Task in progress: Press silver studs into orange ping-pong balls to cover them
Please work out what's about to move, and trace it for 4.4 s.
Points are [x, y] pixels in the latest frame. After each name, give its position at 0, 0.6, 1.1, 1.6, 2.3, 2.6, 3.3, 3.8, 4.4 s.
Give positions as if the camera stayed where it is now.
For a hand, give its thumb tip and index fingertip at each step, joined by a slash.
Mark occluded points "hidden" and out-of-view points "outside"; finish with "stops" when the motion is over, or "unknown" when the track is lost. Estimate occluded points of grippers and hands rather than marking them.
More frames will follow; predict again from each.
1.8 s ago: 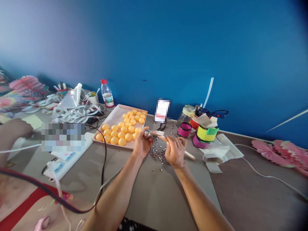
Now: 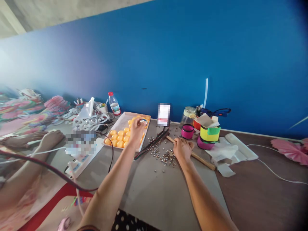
silver-studded ball: [143, 123] [135, 124] [128, 124] stops
orange ping-pong ball: hidden hidden hidden [146, 125] [156, 137] stops
left hand: [146, 122]/[143, 119] [123, 127]/[124, 122] [147, 133]/[145, 131] [149, 127]/[147, 122] [153, 136]/[157, 131] stops
right hand: [177, 142]/[175, 141] [176, 143]/[174, 141] [177, 143]/[174, 141] [176, 142]/[174, 140] [165, 147]/[164, 149] [168, 142]/[165, 142] [166, 140]/[166, 139] stops

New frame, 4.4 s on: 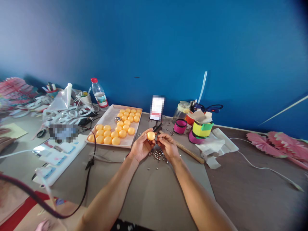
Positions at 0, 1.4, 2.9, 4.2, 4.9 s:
left hand: [149, 134]/[151, 128] [148, 133]/[152, 132] [146, 132]/[147, 128] [143, 130]/[147, 126] [142, 129]/[149, 130]

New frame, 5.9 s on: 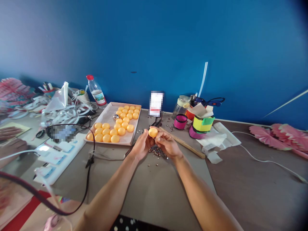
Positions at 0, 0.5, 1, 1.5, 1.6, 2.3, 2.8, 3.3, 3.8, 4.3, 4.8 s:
orange ping-pong ball: [153, 132] [152, 132] [152, 132] [152, 131] [152, 131] [152, 132] [153, 132] [142, 127] [143, 128] [146, 129] [148, 130]
left hand: [148, 129]/[154, 136] [148, 131]/[155, 132] [148, 132]/[154, 129] [151, 133]/[156, 128] [151, 133]/[155, 128] [153, 132]/[154, 128] [153, 132]/[155, 130] [140, 127]/[142, 122] [141, 128]/[144, 123] [143, 129]/[145, 123] [145, 129]/[149, 123]
right hand: [157, 139]/[158, 140] [164, 135]/[165, 135] [163, 135]/[164, 135] [157, 135]/[158, 138] [157, 135]/[159, 138] [157, 135]/[159, 136] [160, 132]/[160, 134] [153, 142]/[149, 139] [156, 139]/[154, 141] [155, 138]/[153, 139] [157, 134]/[158, 133]

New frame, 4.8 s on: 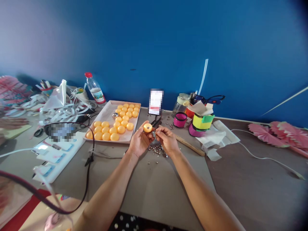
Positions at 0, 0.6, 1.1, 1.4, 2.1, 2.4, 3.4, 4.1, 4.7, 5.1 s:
orange ping-pong ball: [148, 128] [151, 129] [151, 130] [152, 130] [152, 130] [152, 130] [142, 128] [141, 127] [141, 126] [140, 128]
wooden-handled hammer: [180, 140] [180, 140] [180, 140] [180, 140] [180, 140] [180, 140] [165, 135] [167, 134] [165, 129] [163, 134]
left hand: [145, 127]/[148, 121] [150, 129]/[152, 128] [151, 130]/[152, 129] [152, 131]/[152, 129] [153, 131]/[153, 130] [151, 129]/[153, 130] [139, 124]/[144, 126] stops
right hand: [157, 132]/[158, 131] [156, 131]/[157, 132] [156, 131]/[157, 133] [156, 132]/[158, 133] [156, 132]/[158, 136] [158, 130]/[159, 130] [162, 133]/[160, 130] [164, 133]/[161, 129] [166, 132]/[163, 127] [163, 133]/[160, 129]

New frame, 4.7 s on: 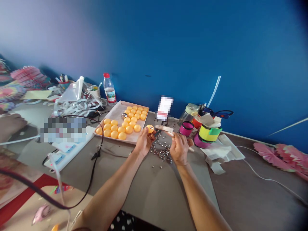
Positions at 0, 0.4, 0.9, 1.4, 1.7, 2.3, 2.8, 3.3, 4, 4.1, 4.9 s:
orange ping-pong ball: [150, 129] [148, 131] [151, 130] [153, 131] [154, 132] [157, 133] [158, 134] [160, 135] [160, 136] [160, 136] [156, 133]
wooden-handled hammer: [173, 135] [171, 140] [185, 141] [188, 147] stops
left hand: [148, 126]/[150, 130] [148, 127]/[151, 130] [149, 127]/[152, 130] [151, 127]/[154, 130] [152, 128]/[155, 131] [155, 131]/[158, 133] [157, 133]/[159, 129] [159, 135]/[161, 131] [162, 136]/[161, 132] [163, 137]/[161, 132] [157, 133]/[157, 127]
right hand: [173, 139]/[170, 133] [170, 139]/[167, 135] [180, 138]/[178, 135] [164, 143]/[165, 138] [163, 145]/[161, 144] [167, 138]/[167, 137] [165, 138]/[166, 136] [163, 138]/[164, 138] [163, 138]/[164, 138] [163, 138]/[164, 139] [161, 144]/[159, 143]

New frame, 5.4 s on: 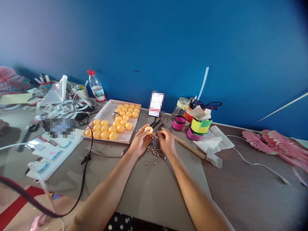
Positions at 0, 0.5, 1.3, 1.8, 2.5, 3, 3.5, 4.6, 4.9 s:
left hand: [149, 130]/[149, 124] [152, 132]/[152, 126] [153, 133]/[153, 127] [151, 131]/[152, 126] [150, 130]/[150, 128] [149, 130]/[150, 128] [152, 132]/[153, 129] [156, 135]/[154, 130] [153, 132]/[153, 129]
right hand: [158, 134]/[157, 135] [157, 133]/[157, 133] [156, 134]/[156, 135] [160, 131]/[161, 133] [155, 139]/[152, 137] [156, 138]/[153, 139] [157, 133]/[157, 131] [156, 134]/[157, 135] [161, 130]/[161, 132]

